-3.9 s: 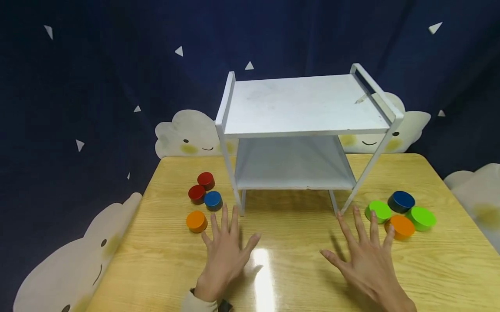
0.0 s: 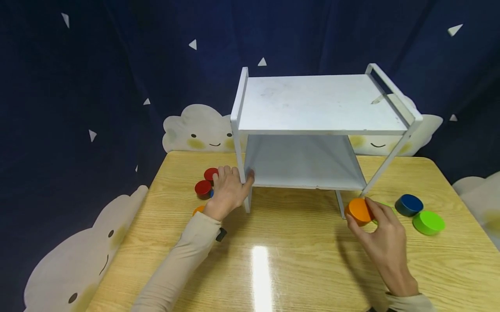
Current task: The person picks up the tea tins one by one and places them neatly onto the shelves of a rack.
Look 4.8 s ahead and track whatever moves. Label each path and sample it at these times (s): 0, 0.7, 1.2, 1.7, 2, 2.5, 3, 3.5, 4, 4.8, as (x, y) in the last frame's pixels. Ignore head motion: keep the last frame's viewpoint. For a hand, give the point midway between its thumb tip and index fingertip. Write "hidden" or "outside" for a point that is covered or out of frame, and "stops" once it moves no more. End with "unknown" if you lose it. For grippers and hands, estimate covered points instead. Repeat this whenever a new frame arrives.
large orange round tea tin: (360, 211) (344, 202) (330, 196) (308, 186) (293, 179) (272, 173) (263, 171) stops
right hand: (359, 208) (343, 199) (330, 193) (308, 184) (292, 177) (271, 170) (262, 167) (261, 167) (264, 166) (298, 177)

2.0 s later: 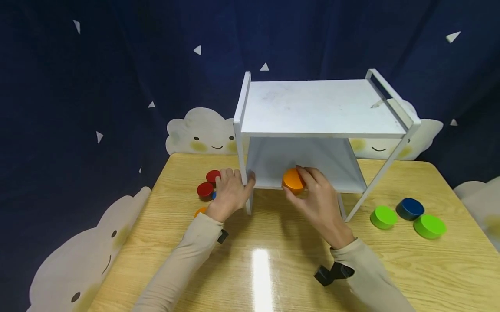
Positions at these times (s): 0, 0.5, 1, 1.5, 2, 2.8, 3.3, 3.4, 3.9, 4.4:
large orange round tea tin: (294, 181) (274, 175) (265, 173) stops
right hand: (293, 179) (272, 172) (264, 169) (263, 169) (265, 168) (299, 179) (328, 191) (333, 193) (363, 206) (383, 210)

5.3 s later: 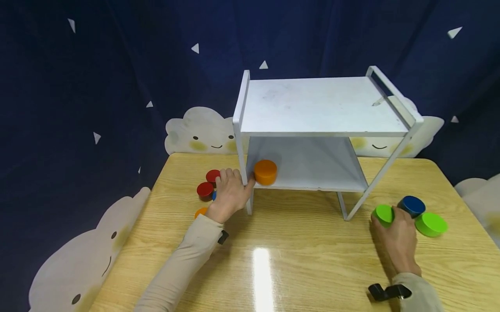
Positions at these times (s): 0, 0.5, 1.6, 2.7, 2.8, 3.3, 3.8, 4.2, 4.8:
green round tea tin: (384, 215) (385, 215) (384, 216) (375, 214) (376, 214) (370, 215) (367, 215) (359, 212) (348, 206)
right hand: (386, 214) (386, 214) (385, 215) (378, 213) (377, 213) (371, 213) (369, 213) (359, 211) (348, 203)

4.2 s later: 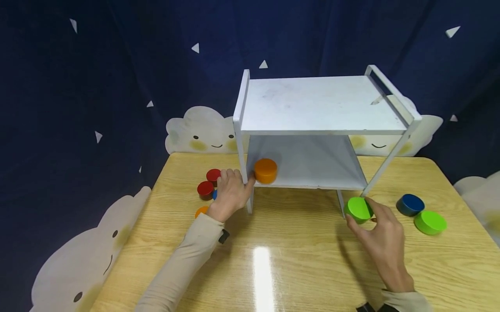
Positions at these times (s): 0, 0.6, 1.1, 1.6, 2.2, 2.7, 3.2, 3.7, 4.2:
green round tea tin: (359, 210) (347, 203) (333, 193) (317, 181) (302, 176) (292, 172) stops
right hand: (359, 209) (347, 202) (333, 191) (317, 180) (301, 176) (291, 171) (290, 169) (298, 172) (313, 180)

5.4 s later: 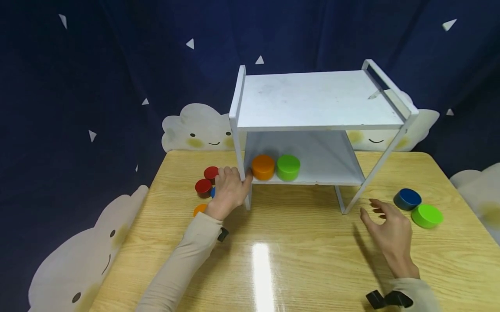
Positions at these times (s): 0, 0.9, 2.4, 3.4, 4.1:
large dark blue round tea tin: (407, 199) (405, 200) (407, 200) (387, 203) (376, 198)
right hand: (368, 205) (405, 199) (410, 195) (389, 200) (377, 198)

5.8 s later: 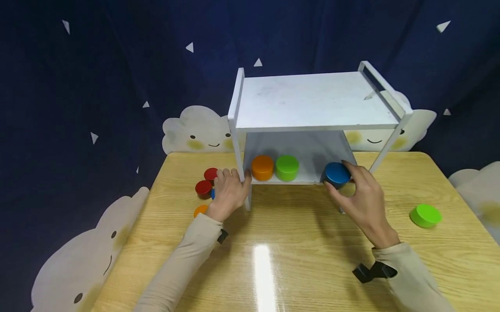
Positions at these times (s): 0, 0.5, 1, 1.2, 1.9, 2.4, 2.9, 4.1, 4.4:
large dark blue round tea tin: (336, 175) (324, 169) (315, 168) stops
right hand: (338, 173) (325, 167) (317, 164) (317, 164) (328, 169) (357, 185) (380, 196) (418, 209) (421, 212)

